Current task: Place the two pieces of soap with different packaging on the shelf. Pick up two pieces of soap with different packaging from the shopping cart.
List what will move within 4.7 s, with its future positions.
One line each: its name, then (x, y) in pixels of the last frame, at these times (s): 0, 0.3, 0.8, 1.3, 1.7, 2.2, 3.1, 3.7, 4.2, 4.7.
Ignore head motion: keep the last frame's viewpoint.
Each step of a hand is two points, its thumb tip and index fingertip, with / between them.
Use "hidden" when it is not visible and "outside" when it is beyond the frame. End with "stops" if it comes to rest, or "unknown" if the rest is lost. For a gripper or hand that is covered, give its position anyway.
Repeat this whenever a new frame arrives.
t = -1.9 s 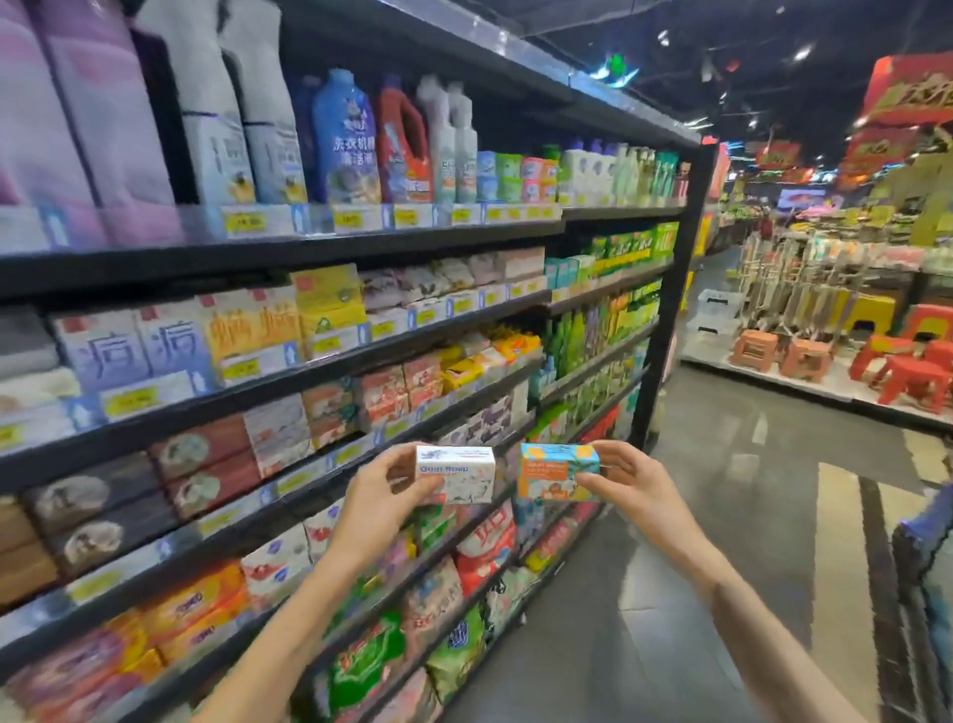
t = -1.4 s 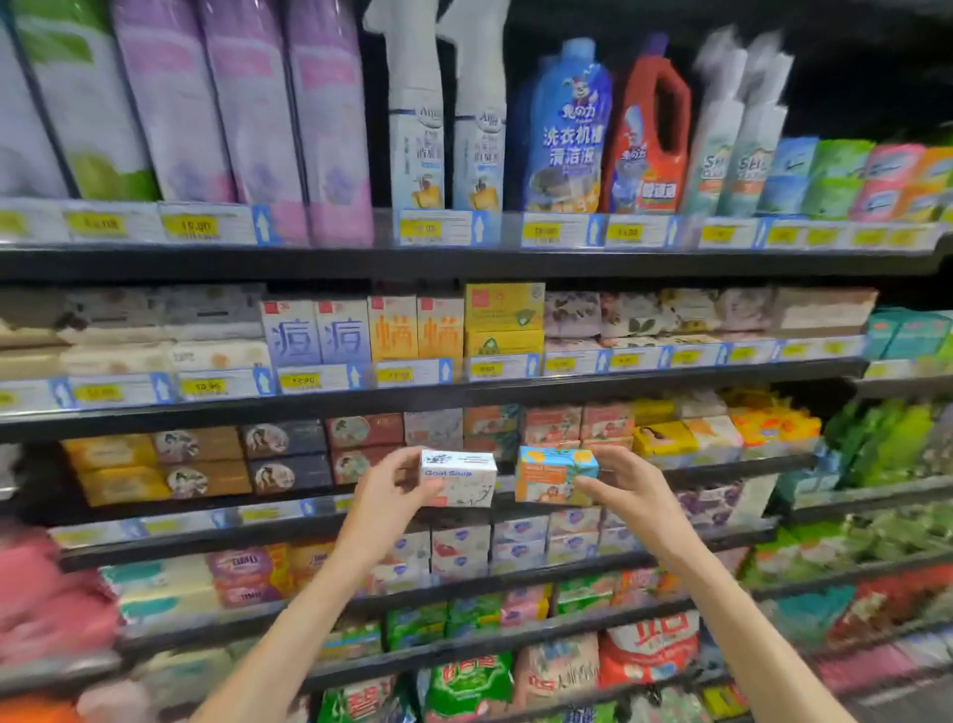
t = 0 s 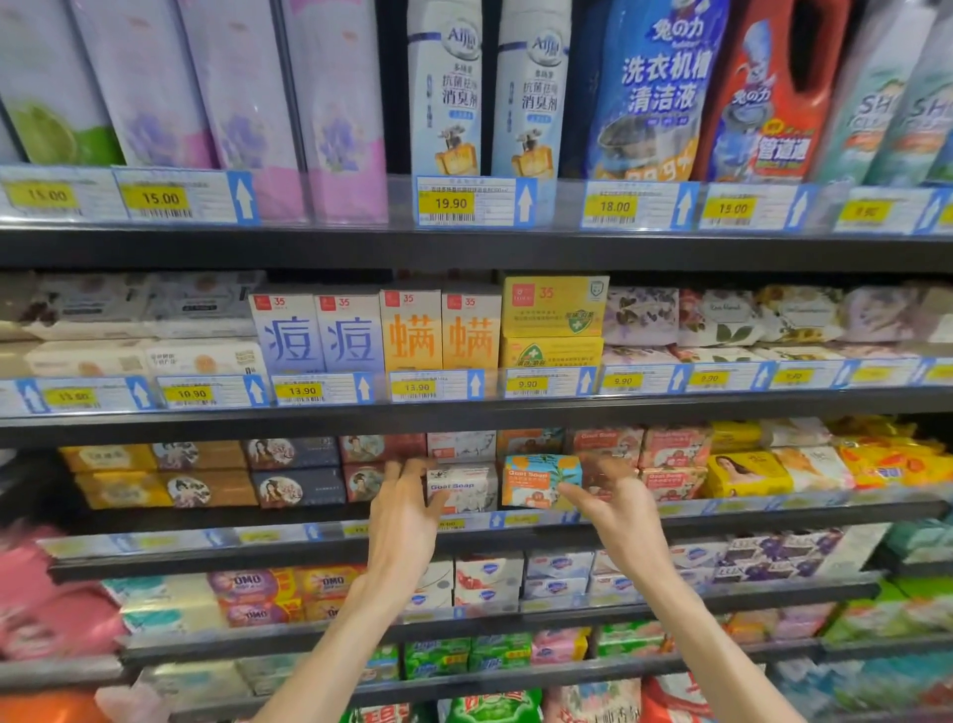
right hand: (559, 483)/(574, 461) (556, 480)/(569, 459) (561, 494)/(565, 470) (554, 491)/(554, 481) (524, 515)/(520, 505) (519, 507)/(512, 502) outside unknown

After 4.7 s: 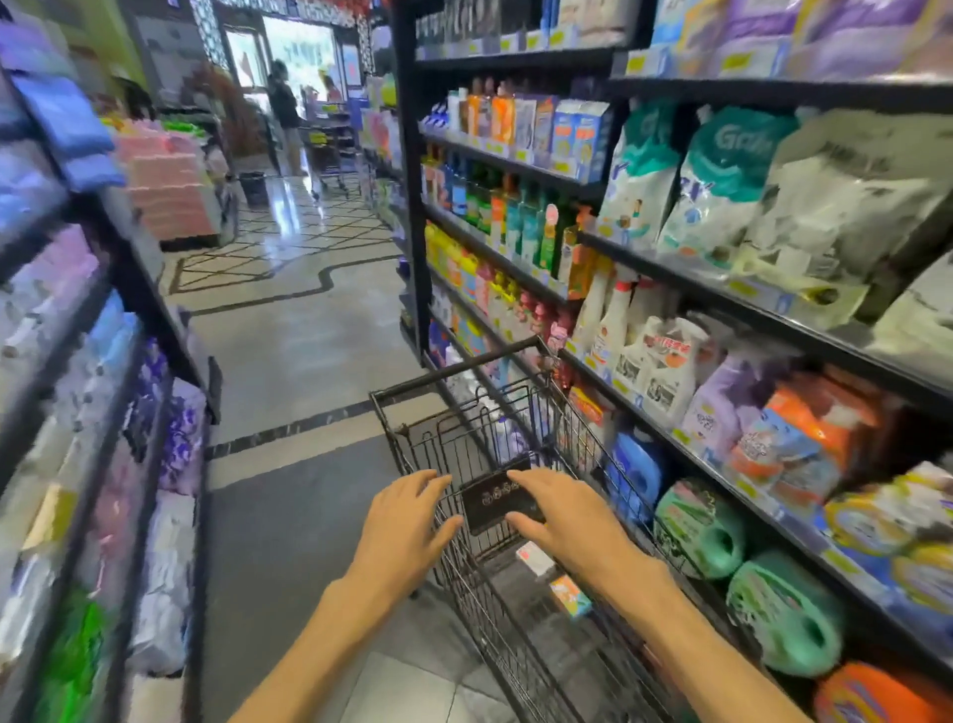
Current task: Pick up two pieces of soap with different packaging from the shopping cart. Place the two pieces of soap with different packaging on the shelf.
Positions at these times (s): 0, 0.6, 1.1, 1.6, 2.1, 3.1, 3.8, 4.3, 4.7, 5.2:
white Goat Soap box: (535, 559) (535, 559) (535, 559) (535, 559) (529, 562) (542, 536) (678, 505) outside hidden hidden
orange and blue soap box: (570, 596) (570, 596) (570, 596) (570, 596) (569, 594) (570, 604) (734, 629) outside hidden hidden
left hand: (464, 513)/(451, 470) (571, 458)/(579, 438) (544, 509)/(552, 497) (519, 554)/(537, 549) (520, 559)/(531, 549) (532, 538)/(540, 526) (653, 496)/(674, 483) outside unknown
right hand: (507, 511)/(509, 465) (604, 464)/(624, 448) (594, 521)/(610, 513) (574, 574)/(591, 573) (573, 583)/(587, 584) (579, 596)/(592, 590) (721, 635)/(758, 631) unknown

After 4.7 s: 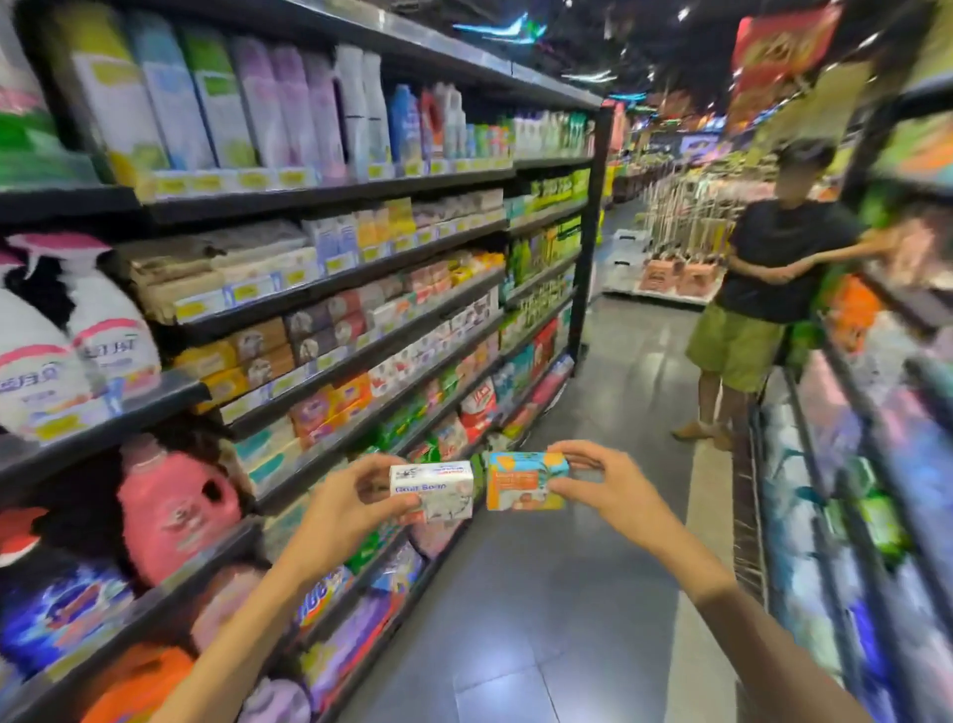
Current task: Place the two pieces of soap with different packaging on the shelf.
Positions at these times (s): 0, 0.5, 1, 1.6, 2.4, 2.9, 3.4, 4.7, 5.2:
white Goat Soap box: (432, 490) (504, 344) (480, 300) (416, 291) (390, 293) stops
orange and blue soap box: (526, 482) (567, 346) (522, 294) (440, 280) (421, 280) (417, 282) (412, 279) stops
left hand: (413, 506)/(406, 477) (495, 347)/(489, 331) (474, 301)/(466, 291) (407, 297)/(398, 287) (382, 293)/(367, 292) stops
right hand: (555, 491)/(553, 459) (584, 351)/(583, 332) (533, 295)/(528, 282) (448, 277)/(438, 268) (429, 278)/(419, 270) (424, 280)/(416, 272) (418, 277)/(410, 268) (410, 284)/(414, 281) (408, 282)/(415, 282)

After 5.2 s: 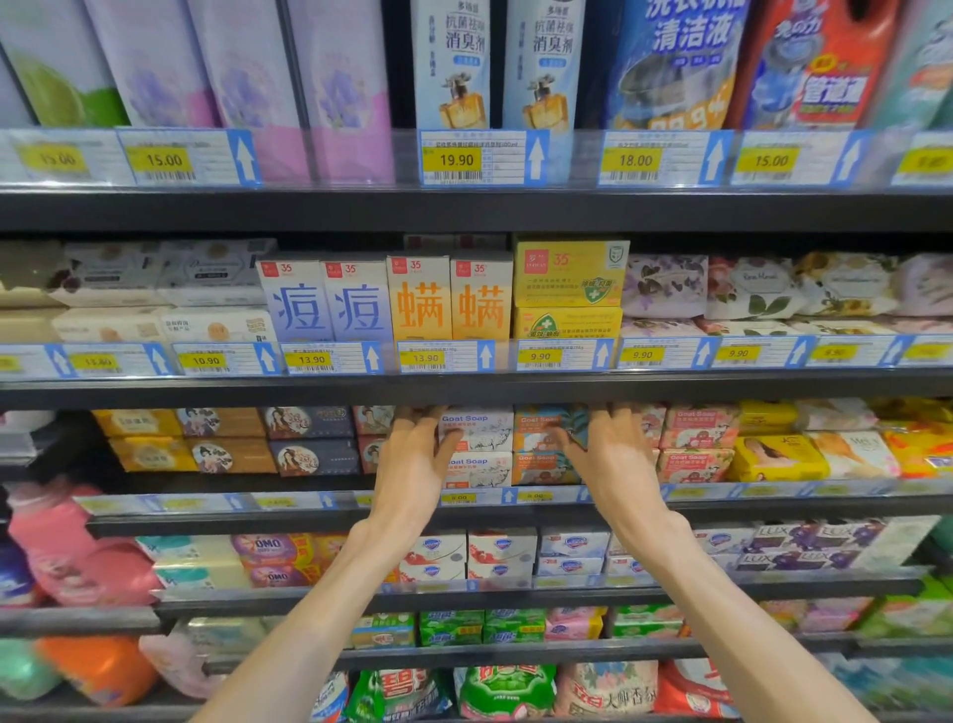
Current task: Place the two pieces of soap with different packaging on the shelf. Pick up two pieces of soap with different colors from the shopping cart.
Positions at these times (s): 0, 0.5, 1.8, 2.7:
left hand: (459, 430)/(449, 411) (323, 542)/(310, 502) unknown
right hand: (555, 432)/(592, 434) (399, 526)/(402, 493) unknown

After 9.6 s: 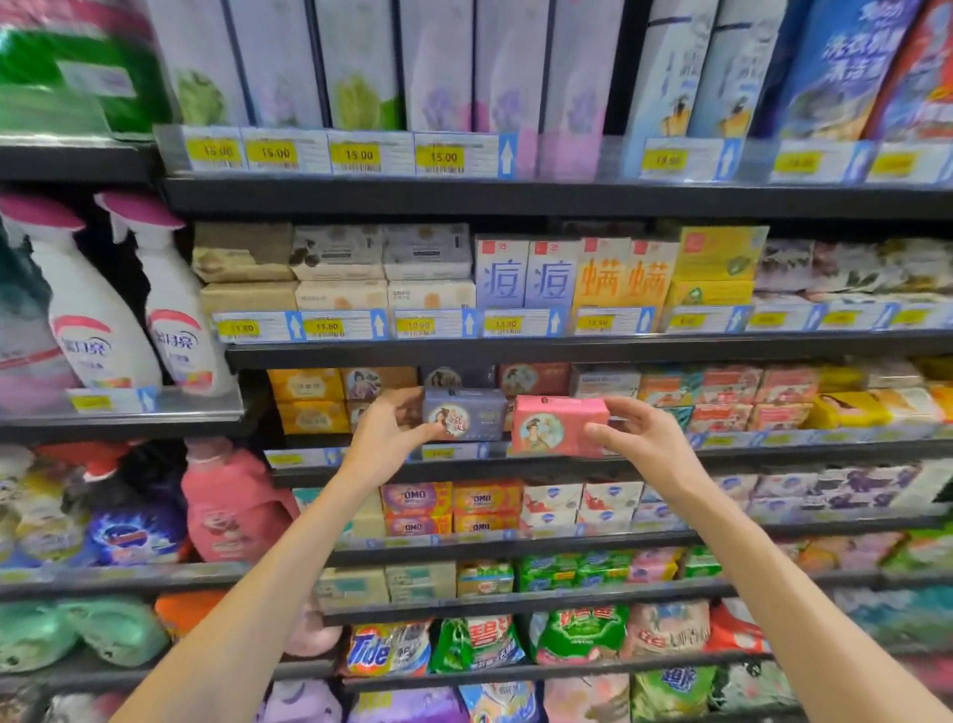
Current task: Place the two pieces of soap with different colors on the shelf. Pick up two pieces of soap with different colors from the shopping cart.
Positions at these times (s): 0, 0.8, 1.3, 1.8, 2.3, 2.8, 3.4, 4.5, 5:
pink soap box: (560, 426) (543, 422) (535, 416) (532, 420) (534, 420) (532, 418) (536, 418) hidden hidden
left hand: (443, 428)/(421, 393) (450, 427)/(420, 406) (449, 425)/(422, 407) (451, 424)/(423, 408) (453, 424)/(425, 408) (452, 423)/(426, 406) (390, 457)/(371, 427) unknown
right hand: (590, 429)/(596, 403) (568, 425)/(576, 400) (558, 414)/(567, 397) (561, 423)/(567, 401) (566, 426)/(567, 414) (538, 424)/(556, 416) (430, 448)/(437, 437) unknown

